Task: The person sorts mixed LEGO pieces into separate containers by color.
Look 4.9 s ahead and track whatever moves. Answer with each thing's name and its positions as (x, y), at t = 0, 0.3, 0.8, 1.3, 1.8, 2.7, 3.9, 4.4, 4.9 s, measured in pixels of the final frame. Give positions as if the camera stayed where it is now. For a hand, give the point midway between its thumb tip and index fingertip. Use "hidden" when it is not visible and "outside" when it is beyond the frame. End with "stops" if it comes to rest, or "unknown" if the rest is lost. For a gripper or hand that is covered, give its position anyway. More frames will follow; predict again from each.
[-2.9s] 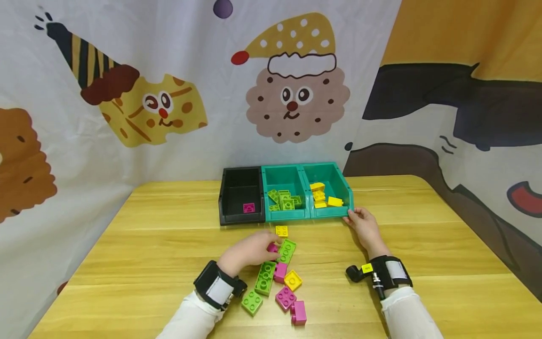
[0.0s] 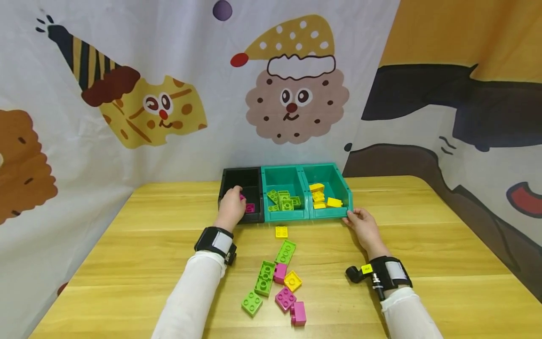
left hand: (245, 194) (244, 196) (248, 201) (248, 194) (257, 199) (262, 224) (264, 292) (262, 295) (260, 298)

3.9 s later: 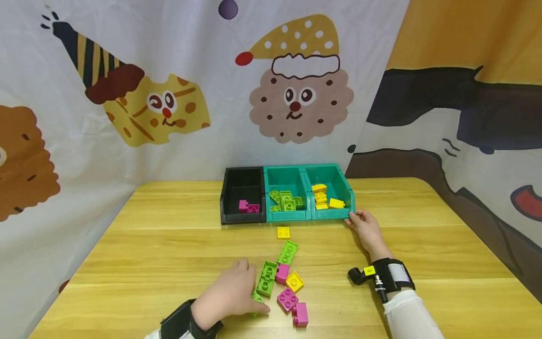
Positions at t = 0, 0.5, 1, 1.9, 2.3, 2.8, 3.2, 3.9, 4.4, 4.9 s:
square green toy brick: (257, 301) (256, 298) (255, 296) (251, 249) (258, 221) (267, 202) (275, 198) hidden hidden hidden
left hand: (265, 291) (263, 295) (261, 298) (259, 250) (266, 220) (273, 202) (280, 197) (284, 202) (283, 204) (291, 210)

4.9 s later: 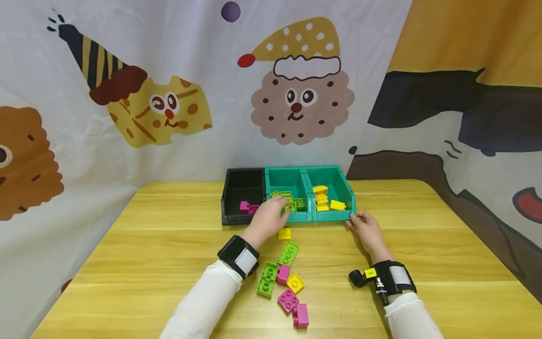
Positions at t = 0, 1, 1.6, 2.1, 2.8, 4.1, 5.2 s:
long green toy brick: (268, 280) (268, 280) (268, 280) (268, 280) (271, 272) (270, 247) (276, 207)
left hand: (292, 210) (289, 240) (283, 258) (280, 274) (273, 275) (276, 250) (280, 207)

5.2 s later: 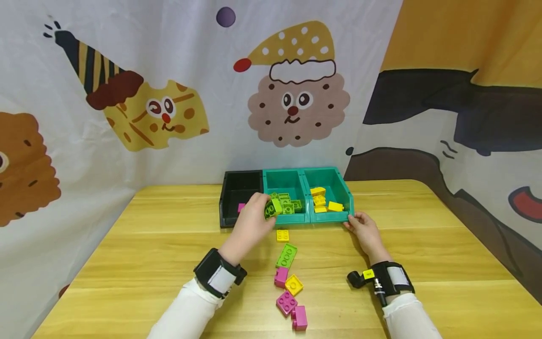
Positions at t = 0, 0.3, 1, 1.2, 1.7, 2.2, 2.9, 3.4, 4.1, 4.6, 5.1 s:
long green toy brick: (273, 208) (275, 198) (278, 197) (276, 196) (273, 194) stops
left hand: (277, 208) (279, 198) (281, 196) (279, 196) (278, 200) (281, 201) (283, 207) (286, 224) (295, 246) (294, 268) (293, 283)

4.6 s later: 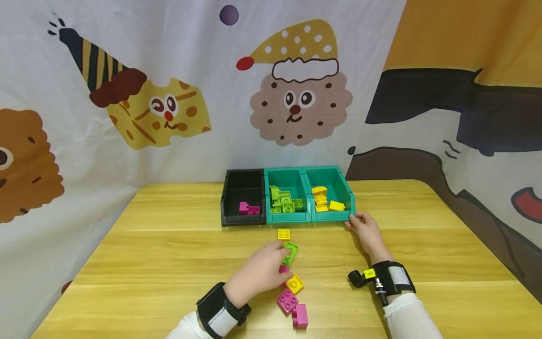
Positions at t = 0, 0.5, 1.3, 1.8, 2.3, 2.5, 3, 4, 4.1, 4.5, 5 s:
pink toy brick: (284, 271) (286, 275) (286, 272) (283, 265) (275, 251) (271, 245) (259, 231) (246, 205) (246, 204) (245, 201) hidden
left hand: (296, 267) (295, 282) (294, 280) (294, 269) (285, 255) (281, 247) (268, 231) (253, 205) (252, 204) (251, 201) (257, 204)

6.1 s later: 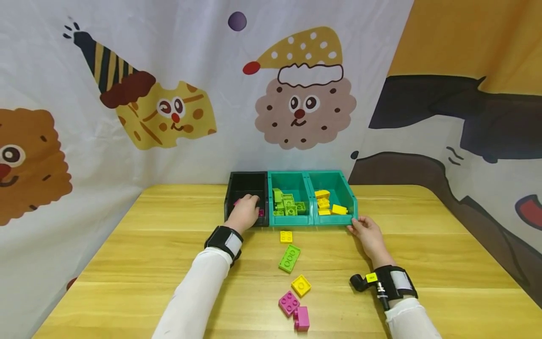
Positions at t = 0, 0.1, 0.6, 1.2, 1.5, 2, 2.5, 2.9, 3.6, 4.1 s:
left hand: (261, 204) (262, 203) (265, 205) (280, 222) (295, 244) (304, 274) (306, 297) (306, 303) (302, 309) (302, 302)

